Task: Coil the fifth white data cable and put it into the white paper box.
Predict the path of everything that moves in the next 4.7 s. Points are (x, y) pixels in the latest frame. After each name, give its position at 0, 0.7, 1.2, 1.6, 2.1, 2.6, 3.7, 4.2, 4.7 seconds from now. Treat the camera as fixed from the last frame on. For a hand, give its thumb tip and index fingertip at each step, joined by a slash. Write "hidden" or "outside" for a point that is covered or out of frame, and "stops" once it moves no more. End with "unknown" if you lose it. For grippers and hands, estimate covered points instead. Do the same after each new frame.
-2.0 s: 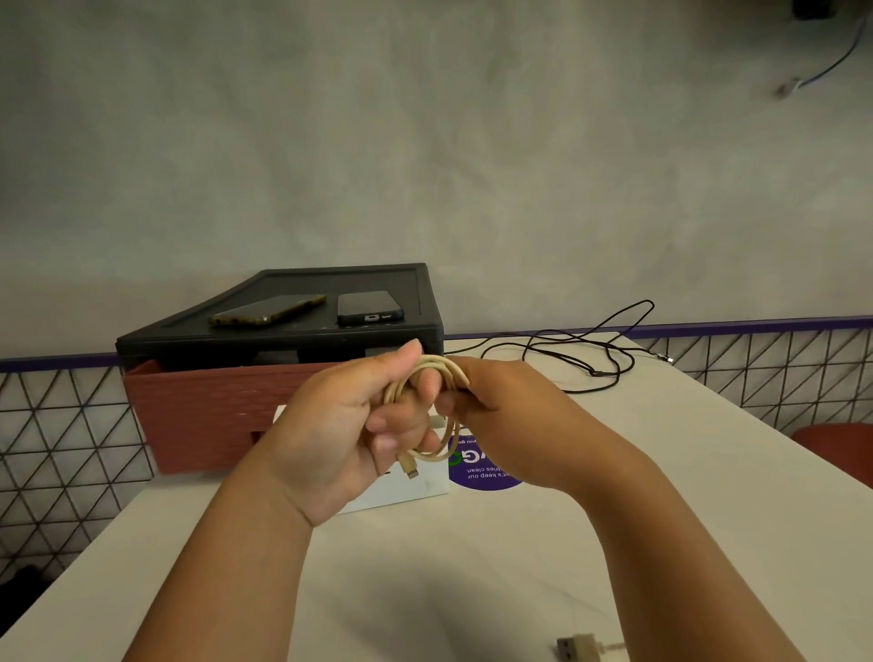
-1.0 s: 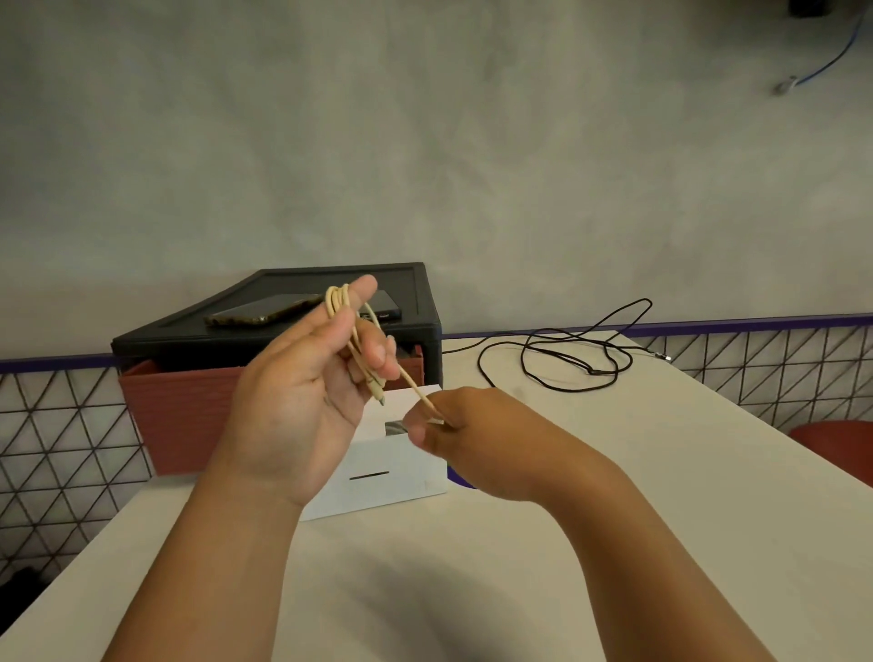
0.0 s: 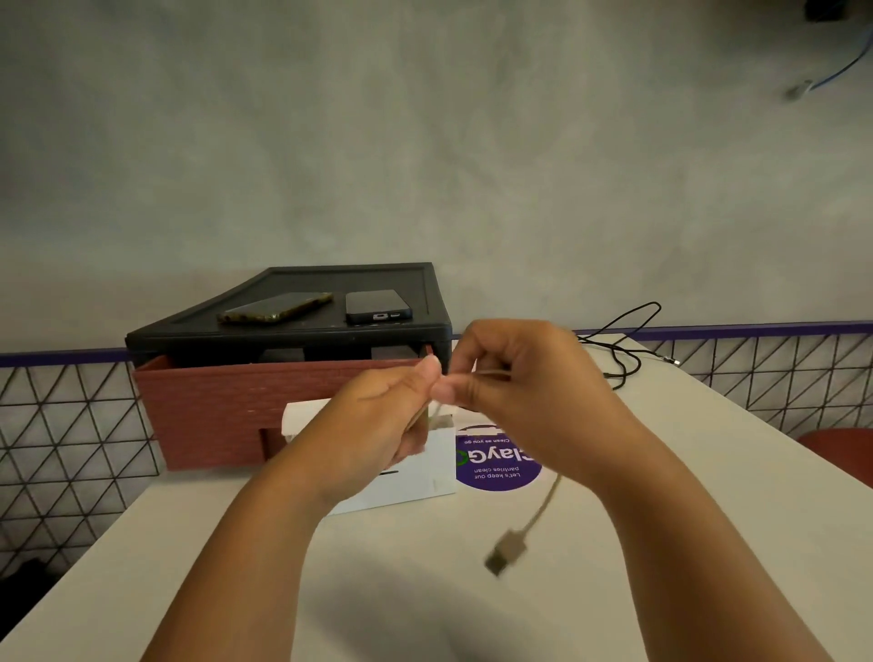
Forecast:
off-white USB data cable: (471, 389) (440, 371) (449, 380) (445, 366) (432, 363) (445, 349) (446, 347) (434, 353) (424, 344)
left hand: (438, 353)/(450, 431) (419, 325)/(438, 369) (429, 319)/(508, 387) (419, 316)/(490, 359) (395, 306)/(458, 369) (416, 301)/(392, 375) (443, 315)/(463, 372) (383, 300)/(416, 380) (372, 290)/(380, 359)
right hand: (419, 384)/(452, 393) (497, 320)/(508, 354) (501, 310)/(506, 342) (502, 331)/(500, 361) (531, 332)/(526, 347) (484, 315)/(475, 332) (404, 392)/(412, 380) (448, 394)/(425, 399) (495, 369)/(448, 341)

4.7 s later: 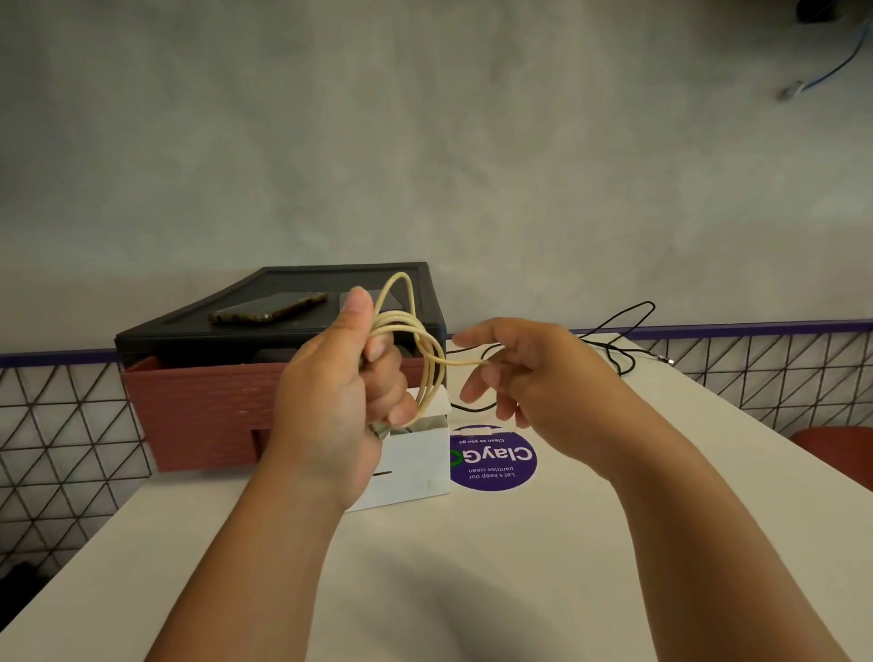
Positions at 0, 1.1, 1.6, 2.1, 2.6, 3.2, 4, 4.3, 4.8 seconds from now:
off-white USB data cable: (416, 344) (400, 336) (406, 350) (402, 342) (397, 336) (374, 333) (395, 414) (420, 436) (439, 392)
left hand: (363, 289)/(371, 358) (349, 273)/(355, 352) (374, 284)/(381, 375) (366, 275)/(350, 366) (334, 265)/(324, 359) (302, 255)/(302, 362) (371, 351)/(415, 411) (422, 372)/(439, 431) (447, 348)/(461, 380)
right hand: (488, 369)/(442, 340) (515, 311)/(513, 351) (424, 403)/(433, 428) (397, 385)/(383, 393) (426, 370)/(409, 378) (410, 367)/(380, 396) (436, 401)/(435, 437) (415, 409)/(420, 437) (454, 352)/(453, 383)

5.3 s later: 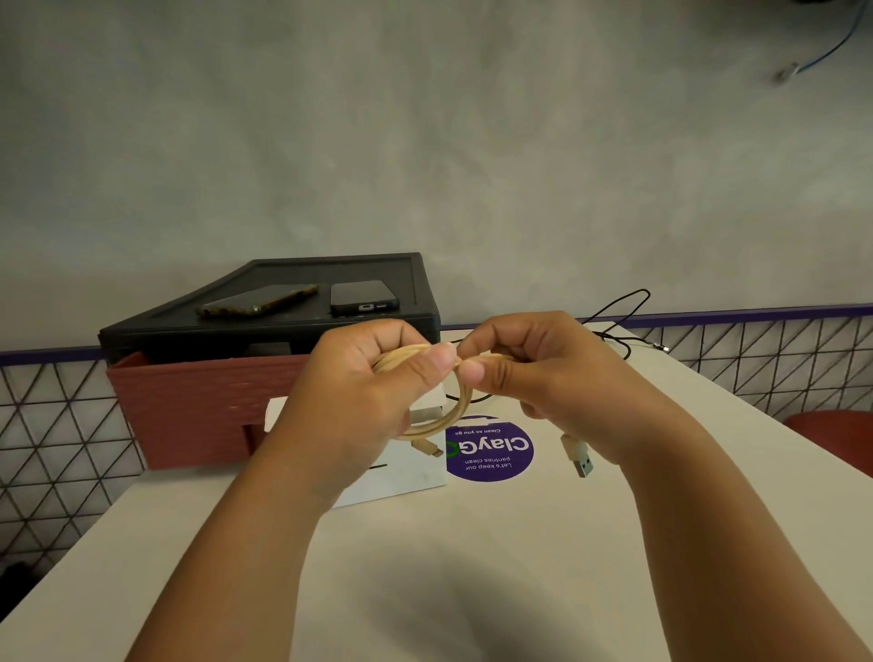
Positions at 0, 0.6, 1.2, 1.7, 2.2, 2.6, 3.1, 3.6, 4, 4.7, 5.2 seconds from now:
off-white USB data cable: (430, 390) (426, 381) (434, 350) (422, 345) (421, 344) (415, 339) (416, 345) (421, 352) (422, 361) (374, 356) (408, 358)
left hand: (481, 346)/(446, 380) (416, 320)/(424, 370) (390, 289)/(391, 343) (373, 287)/(383, 336) (389, 285)/(411, 343) (395, 280)/(429, 324) (398, 285)/(439, 343) (402, 292)/(429, 344) (418, 301)/(434, 350) (328, 292)/(337, 341) (365, 294)/(394, 345)
right hand: (444, 366)/(441, 372) (473, 330)/(457, 361) (467, 309)/(446, 324) (438, 329)/(390, 316) (404, 376)/(381, 324) (382, 353)/(382, 337) (388, 370)/(387, 343) (394, 399)/(391, 353) (398, 407)/(395, 361) (363, 391)/(361, 361) (403, 403)/(375, 368)

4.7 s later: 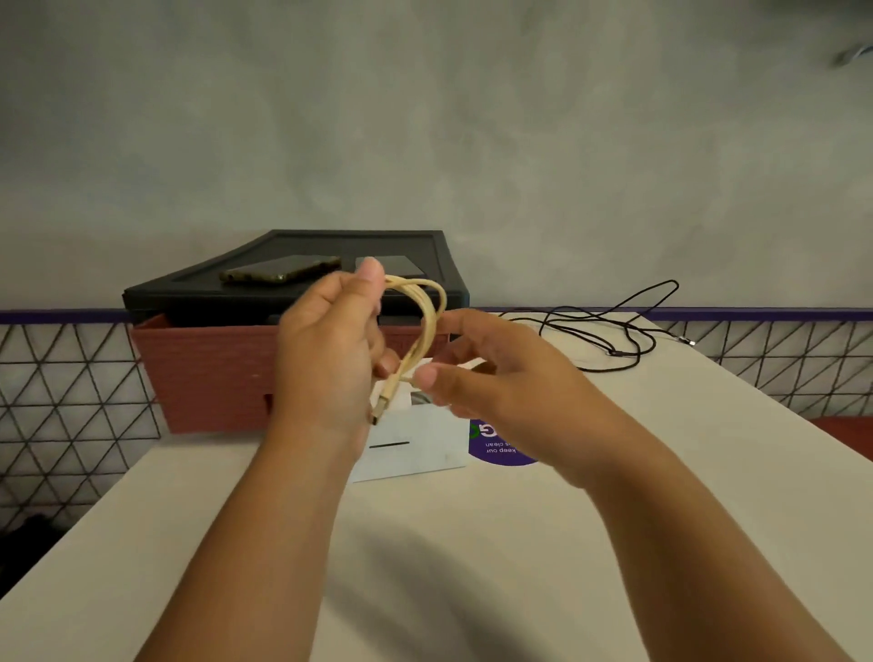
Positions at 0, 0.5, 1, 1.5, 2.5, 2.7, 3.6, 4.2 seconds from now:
off-white USB data cable: (413, 328) (449, 331) (396, 288) (466, 285) (503, 313) (495, 310) (553, 508) (568, 547)
left hand: (367, 258)/(377, 310) (407, 261)/(441, 316) (331, 228)/(360, 273) (412, 251)/(444, 303) (458, 273)/(515, 313) (448, 273)/(499, 295) (518, 471)/(536, 455) (570, 552)/(537, 492)
right hand: (402, 363)/(399, 332) (439, 378)/(414, 340) (463, 328)/(423, 314) (476, 288)/(481, 250) (495, 286)/(493, 292) (492, 285)/(487, 277) (579, 492)/(562, 498) (583, 505)/(570, 527)

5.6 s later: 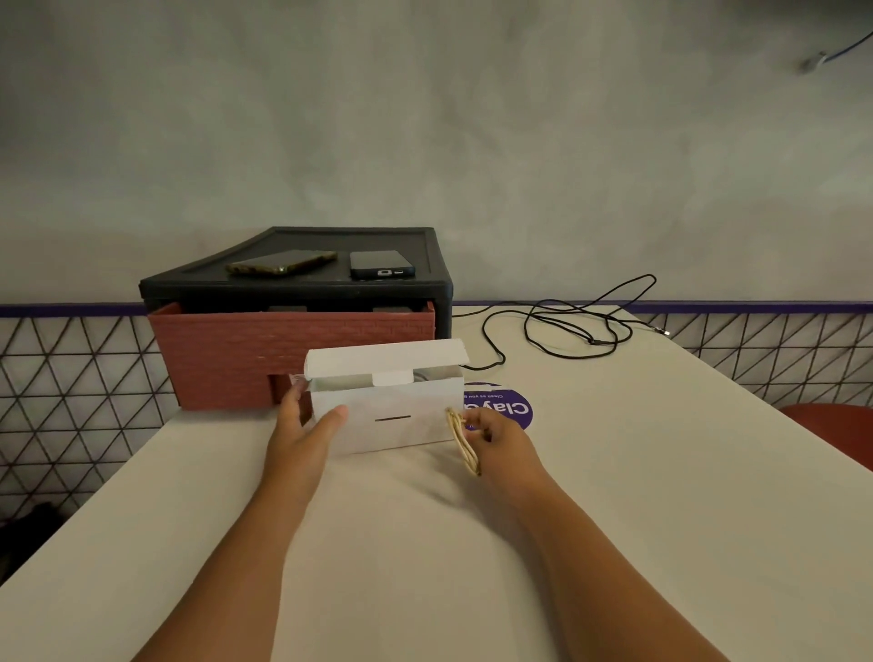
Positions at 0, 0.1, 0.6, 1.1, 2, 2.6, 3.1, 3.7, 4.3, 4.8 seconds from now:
off-white USB data cable: (462, 441) (476, 434) (517, 419) (482, 383) (427, 407) hidden hidden hidden hidden hidden
white paper box: (387, 397) (388, 407) (421, 401) (451, 455) (482, 477) (497, 486) (451, 467) (423, 453) (431, 449) (430, 461)
left hand: (342, 405)/(315, 370) (343, 405)/(314, 372) (378, 404)/(364, 330) (422, 422)/(399, 350) (436, 444)/(418, 362) (431, 444)/(421, 375) (384, 434)/(382, 383) (353, 424)/(355, 405) (368, 433)/(364, 396) (418, 459)/(373, 391)
right hand: (464, 431)/(451, 428) (470, 435)/(456, 430) (527, 397)/(517, 394) (518, 364)/(495, 330) (449, 402)/(424, 388) (419, 443)/(458, 472) (454, 426)/(455, 436) (486, 421)/(487, 388) (484, 432)/(494, 386) (451, 461)/(476, 399)

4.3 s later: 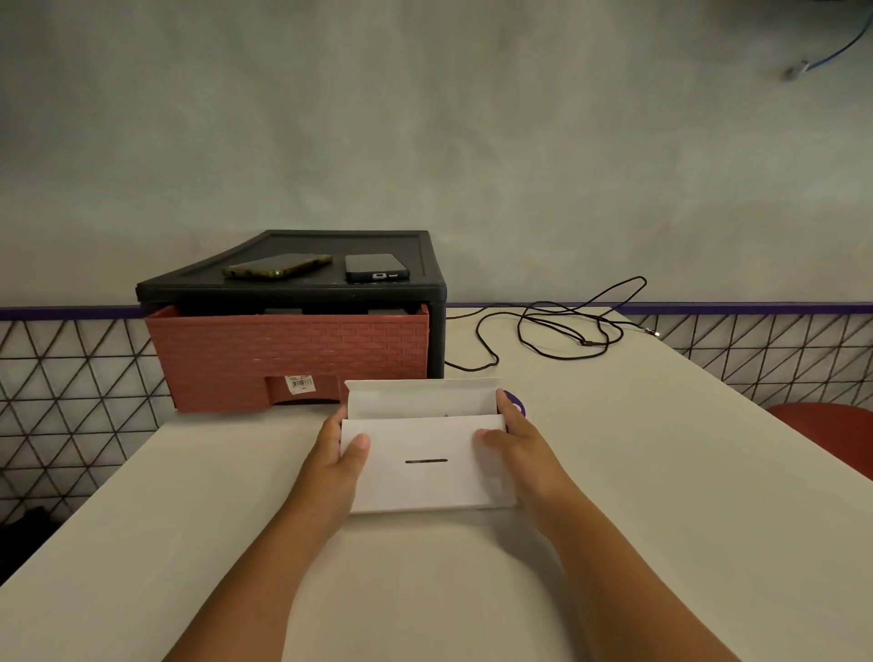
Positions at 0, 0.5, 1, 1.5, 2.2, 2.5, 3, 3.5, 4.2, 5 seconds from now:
white paper box: (426, 448) (424, 459) (427, 477) (425, 508) (458, 577) (497, 563) (530, 539) (505, 473) (505, 473) (518, 486)
red plastic drawer: (292, 359) (292, 359) (292, 359) (292, 359) (292, 359) (292, 359) (292, 359) (292, 359) (282, 383) (216, 468)
left hand: (364, 433)/(360, 397) (413, 458)/(369, 391) (396, 459)/(377, 409) (389, 487)/(371, 452) (402, 527)/(358, 492) (443, 603)/(431, 540) (585, 636)/(522, 506) (357, 378)/(352, 372) (256, 362)/(276, 386) (271, 531)/(249, 566)
right hand: (477, 432)/(487, 386) (445, 460)/(469, 399) (433, 479)/(472, 408) (447, 494)/(468, 447) (520, 623)/(532, 520) (560, 583)/(580, 479) (527, 483)/(553, 453) (498, 393)/(507, 371) (420, 285)/(426, 270) (478, 428)/(484, 411)

